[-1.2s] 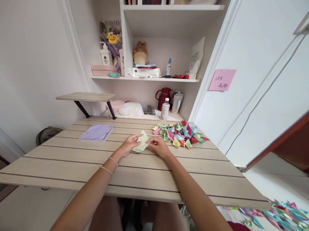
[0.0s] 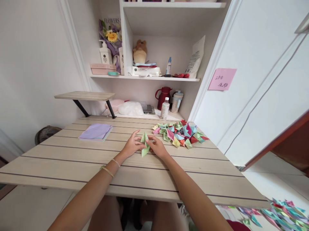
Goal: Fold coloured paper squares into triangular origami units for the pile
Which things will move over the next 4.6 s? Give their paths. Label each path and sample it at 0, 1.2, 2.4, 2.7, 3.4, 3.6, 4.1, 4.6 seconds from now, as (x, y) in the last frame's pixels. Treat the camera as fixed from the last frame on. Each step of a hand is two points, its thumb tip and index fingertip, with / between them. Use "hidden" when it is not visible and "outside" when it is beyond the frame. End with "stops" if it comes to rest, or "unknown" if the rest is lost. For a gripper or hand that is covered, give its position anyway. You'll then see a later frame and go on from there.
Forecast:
left hand: (146, 147)/(140, 131) (144, 142)/(145, 140) (143, 143)/(143, 137) (144, 142)/(143, 142) (145, 143)/(145, 139) (145, 144)/(146, 139) (142, 143)/(145, 142) (142, 143)/(144, 142)
right hand: (147, 141)/(145, 138) (152, 142)/(151, 139) (149, 144)/(148, 138) (149, 141)/(146, 140) (148, 142)/(146, 140) (149, 143)/(146, 138) (144, 148)/(142, 140) (146, 146)/(142, 140)

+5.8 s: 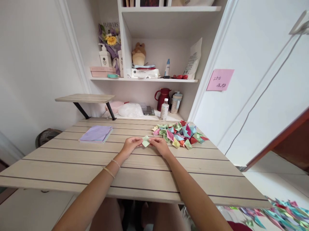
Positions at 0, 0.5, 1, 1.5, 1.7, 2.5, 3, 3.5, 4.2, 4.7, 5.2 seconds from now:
light green origami paper: (146, 141) (146, 141) (143, 139) (145, 141) (147, 142) (145, 146) (143, 145) (146, 143) (143, 138) (164, 130) (164, 130)
lavender origami paper: (97, 133) (97, 133) (97, 133) (97, 133) (97, 133) (97, 133) (97, 133) (97, 133) (97, 133) (95, 133) (112, 136)
left hand: (143, 142)/(143, 141) (144, 145)/(144, 140) (145, 143)/(145, 141) (145, 145)/(144, 139) (143, 146)/(146, 143) (146, 145)/(146, 147) (141, 138)/(141, 139) (144, 141)/(141, 143) (143, 141)/(141, 134) (113, 134)/(109, 129) unknown
right hand: (150, 141)/(148, 142) (147, 146)/(146, 139) (147, 143)/(144, 141) (149, 143)/(146, 139) (150, 144)/(146, 140) (148, 144)/(147, 145) (147, 145)/(145, 146) (145, 145)/(146, 142) (150, 141)/(147, 139) (171, 130)/(177, 123) (161, 136)/(161, 129)

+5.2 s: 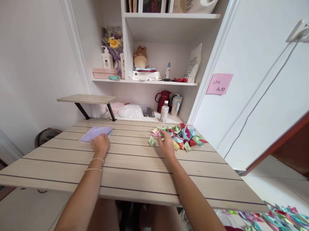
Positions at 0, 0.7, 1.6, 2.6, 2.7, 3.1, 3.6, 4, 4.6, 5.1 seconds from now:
lavender origami paper: (112, 137) (139, 142) (142, 137) (139, 135) (141, 136) (142, 135) (144, 137) (142, 139) (145, 146) (147, 147)
right hand: (160, 137)/(160, 131) (149, 150)/(144, 140) (153, 139)/(154, 130) (149, 142)/(148, 141) (150, 141)/(150, 137) (148, 145)/(148, 143) (148, 143)/(147, 144) (149, 143)/(147, 144) (149, 142)/(149, 146) (149, 143)/(149, 143)

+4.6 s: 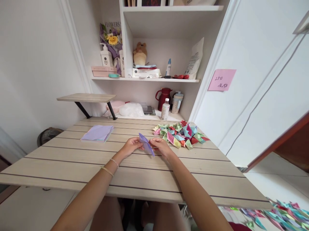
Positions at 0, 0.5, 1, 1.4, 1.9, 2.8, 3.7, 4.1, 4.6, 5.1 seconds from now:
lavender origami paper: (146, 144) (148, 145) (146, 148) (140, 149) (147, 140) stops
right hand: (150, 140)/(150, 144) (150, 141)/(150, 141) (151, 145)/(145, 142) (147, 147)/(145, 146) (150, 144)/(149, 140) (149, 144)/(148, 136) (148, 144)/(145, 142) (148, 144)/(145, 142) (151, 142)/(149, 139) (149, 143)/(149, 141)

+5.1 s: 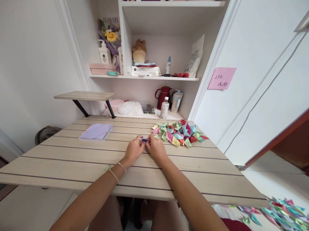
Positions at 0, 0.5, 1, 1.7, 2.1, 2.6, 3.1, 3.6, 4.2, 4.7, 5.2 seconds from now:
left hand: (143, 144)/(144, 138) (143, 141)/(145, 137) (143, 142)/(143, 142) (142, 141)/(142, 136) (145, 143)/(146, 140) (145, 144)/(148, 142) (146, 146)/(149, 147) (143, 147)/(145, 147) (144, 145)/(145, 140) (144, 141)/(144, 140) (142, 138)/(141, 142)
right hand: (148, 142)/(148, 140) (149, 139)/(149, 137) (149, 142)/(149, 142) (150, 140)/(149, 131) (147, 143)/(147, 136) (147, 143)/(146, 138) (148, 140)/(149, 143) (145, 142)/(144, 141) (148, 143)/(143, 138) (149, 141)/(146, 140) (148, 143)/(145, 137)

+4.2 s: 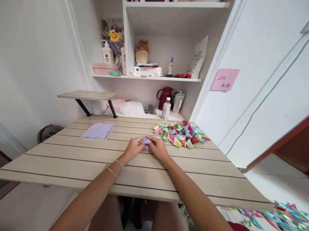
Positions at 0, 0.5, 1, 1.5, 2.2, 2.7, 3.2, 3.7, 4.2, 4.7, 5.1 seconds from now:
left hand: (146, 145)/(147, 140) (146, 141)/(146, 140) (144, 138)/(143, 142) (145, 140)/(141, 140) (144, 140)/(144, 138) (145, 140)/(146, 140) (145, 142)/(147, 141) (145, 142)/(148, 139) (147, 143)/(147, 142) (144, 140)/(145, 141) (145, 139)/(144, 140)
right hand: (150, 143)/(146, 138) (151, 141)/(148, 140) (151, 143)/(147, 137) (148, 144)/(146, 139) (150, 141)/(149, 138) (150, 141)/(146, 139) (149, 143)/(146, 138) (152, 140)/(150, 138) (149, 143)/(148, 142) (148, 146)/(147, 146) (147, 145)/(146, 145)

